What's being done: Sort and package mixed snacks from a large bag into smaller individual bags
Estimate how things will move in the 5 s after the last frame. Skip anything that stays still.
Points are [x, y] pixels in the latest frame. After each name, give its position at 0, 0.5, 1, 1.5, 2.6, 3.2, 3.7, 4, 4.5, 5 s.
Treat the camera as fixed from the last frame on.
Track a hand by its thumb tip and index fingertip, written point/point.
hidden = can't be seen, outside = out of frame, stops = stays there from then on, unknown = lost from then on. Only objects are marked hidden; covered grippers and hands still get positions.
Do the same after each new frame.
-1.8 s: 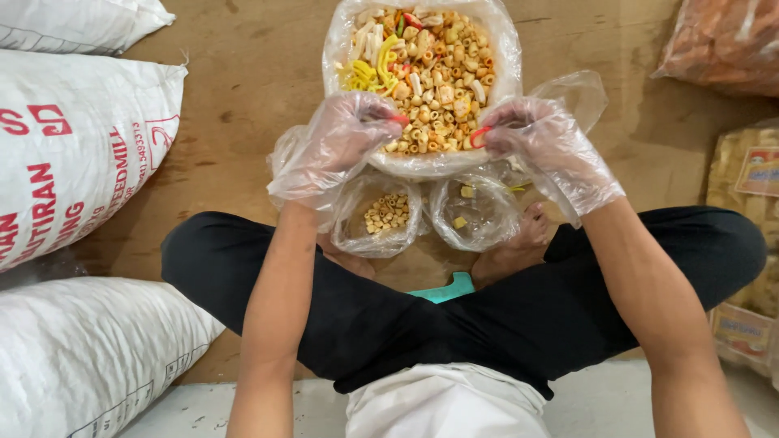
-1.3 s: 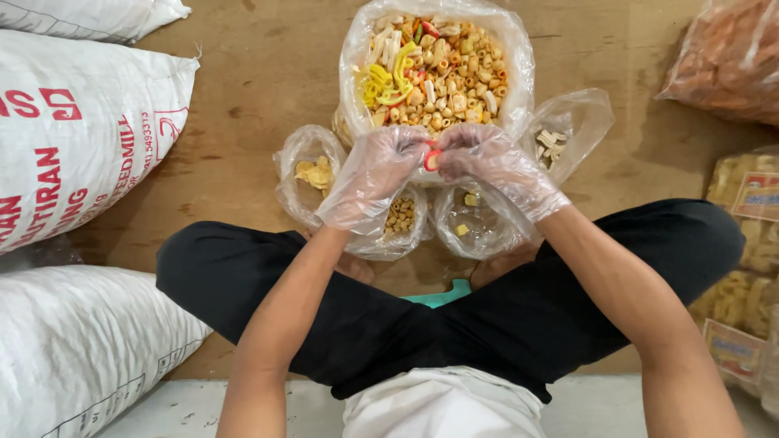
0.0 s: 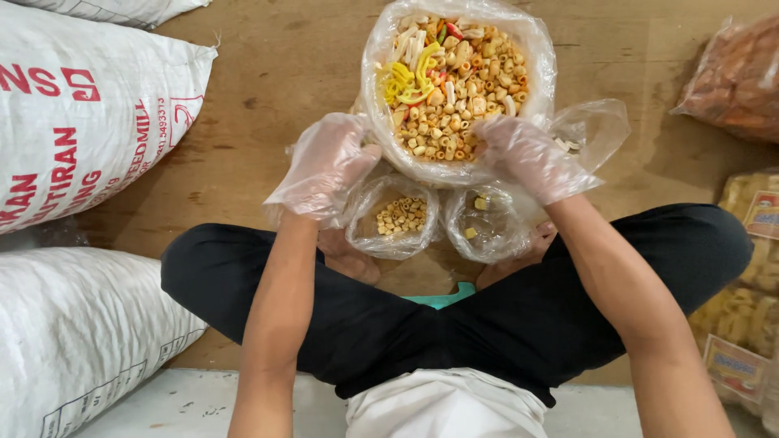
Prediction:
left hand: [378, 153]/[373, 145] [408, 162]/[403, 147] [411, 163]/[408, 147] [423, 162]/[420, 166] [409, 187]/[407, 189] [428, 163]/[426, 176] [431, 167]/[430, 178] [434, 163]/[431, 175] [437, 199]/[425, 202] [469, 191]/[456, 186]
right hand: [485, 156]/[478, 148] [461, 146]/[461, 147] [452, 144]/[455, 143] [434, 160]/[439, 154] [456, 161]/[464, 149] [465, 156]/[472, 153] [462, 156]/[464, 160] [464, 150]/[469, 153] [438, 150]/[451, 154] [472, 179]/[471, 172]

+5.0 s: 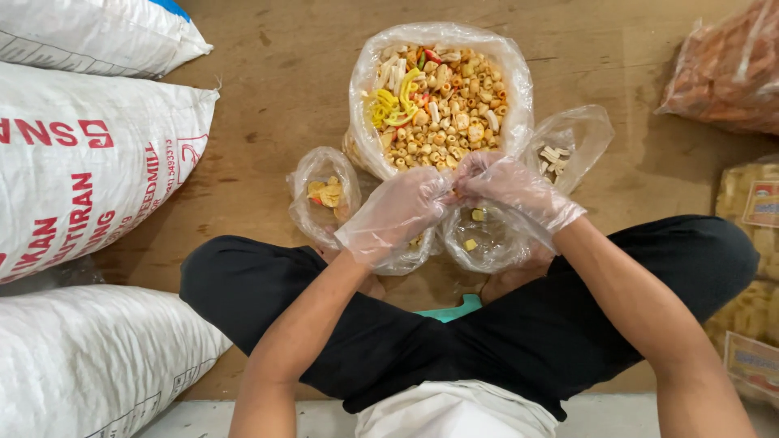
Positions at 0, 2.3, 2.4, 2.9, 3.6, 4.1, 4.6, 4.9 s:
left hand: [452, 201]/[440, 197] [428, 162]/[430, 163] [431, 157]/[429, 163] [430, 168]/[427, 167] [413, 171]/[424, 160] [397, 219]/[389, 226] [423, 192]/[416, 170] [428, 185]/[427, 176]
right hand: [457, 190]/[456, 184] [447, 159]/[457, 161] [438, 162]/[451, 162] [435, 160]/[440, 157] [418, 219]/[421, 210] [434, 182]/[445, 168] [438, 180]/[443, 179] [446, 177]/[452, 173]

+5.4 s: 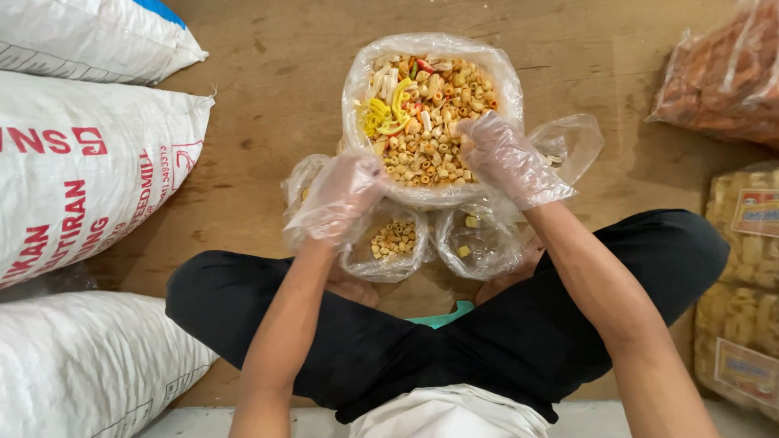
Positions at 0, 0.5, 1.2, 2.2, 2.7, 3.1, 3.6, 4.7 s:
left hand: [390, 186]/[385, 185] [322, 179]/[319, 176] [427, 177]/[416, 161] [410, 178]/[397, 152] [361, 193]/[343, 181] [377, 186]/[359, 184] [417, 194]/[410, 163] [430, 171]/[413, 176]
right hand: [464, 153]/[452, 138] [473, 126]/[478, 115] [439, 157]/[445, 162] [477, 164]/[469, 157] [470, 162]/[460, 147] [461, 152]/[465, 155] [460, 139]/[464, 126] [444, 154]/[436, 143]

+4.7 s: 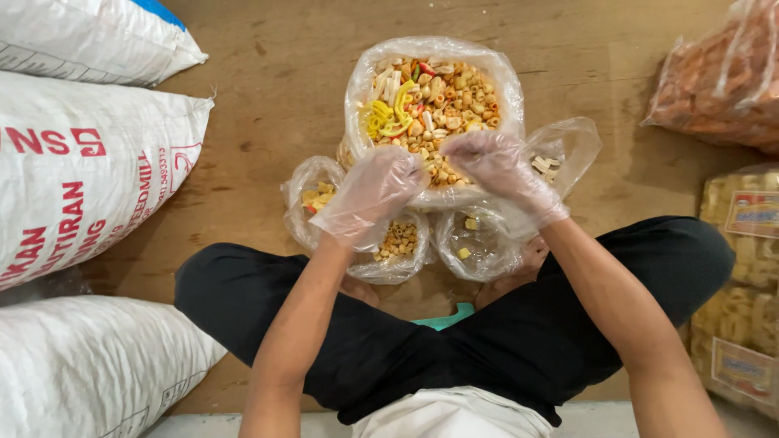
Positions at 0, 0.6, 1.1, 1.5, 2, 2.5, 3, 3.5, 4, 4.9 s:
left hand: [432, 175]/[415, 180] [323, 199]/[320, 205] [395, 185]/[405, 191] [410, 165]/[415, 170] [408, 169]/[408, 171] [391, 211]/[376, 208] [397, 192]/[386, 186] [404, 175]/[403, 182] [416, 178]/[410, 185] [372, 215]/[366, 216]
right hand: [445, 159]/[437, 147] [483, 163]/[483, 163] [471, 166]/[467, 164] [449, 156]/[459, 174] [443, 177]/[435, 164] [424, 172]/[416, 169] [413, 213]/[400, 204] [488, 178]/[481, 166] [470, 179]/[488, 186] [504, 145]/[511, 149]

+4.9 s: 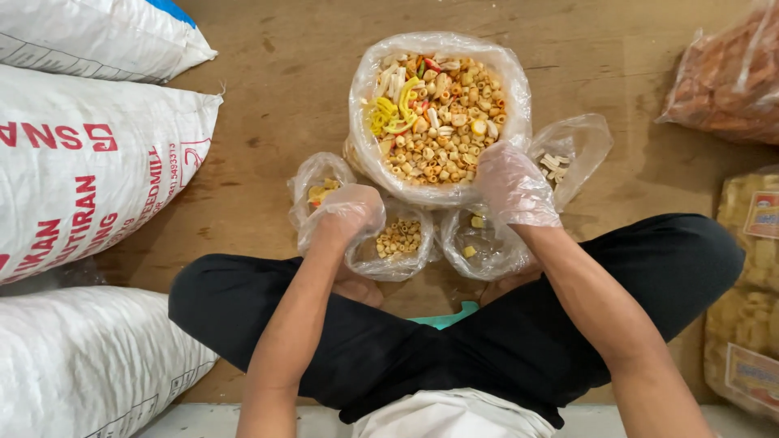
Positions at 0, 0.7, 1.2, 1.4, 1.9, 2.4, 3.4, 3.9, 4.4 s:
left hand: [376, 220]/[370, 221] [402, 168]/[402, 155] [408, 164]/[397, 157] [415, 162]/[403, 158] [395, 230]/[388, 231] [397, 193]/[388, 194] [409, 178]/[406, 184] [403, 178]/[405, 184] [413, 178]/[416, 182]
right hand: [511, 151]/[518, 154] [433, 218]/[446, 217] [435, 179]/[423, 157] [422, 168]/[419, 163] [427, 168]/[434, 169] [439, 181]/[432, 175] [461, 174]/[459, 176] [452, 177]/[452, 171] [454, 172]/[446, 164]

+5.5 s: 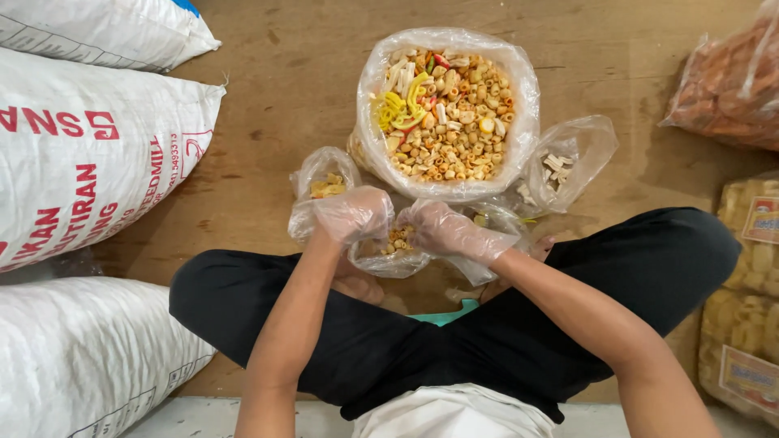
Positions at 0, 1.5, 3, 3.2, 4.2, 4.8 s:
yellow curved snack strip: hidden hidden [471, 149] [466, 155] [448, 148] [451, 143]
left hand: [379, 230]/[375, 224] [399, 154]/[387, 131] [410, 144]/[388, 132] [420, 142]/[402, 130] [432, 137]/[430, 139] [392, 178]/[394, 177]
right hand: [409, 237]/[396, 226] [479, 142]/[479, 145] [464, 161]/[462, 152] [451, 159]/[450, 146] [450, 151]/[452, 144] [456, 145]/[458, 140]

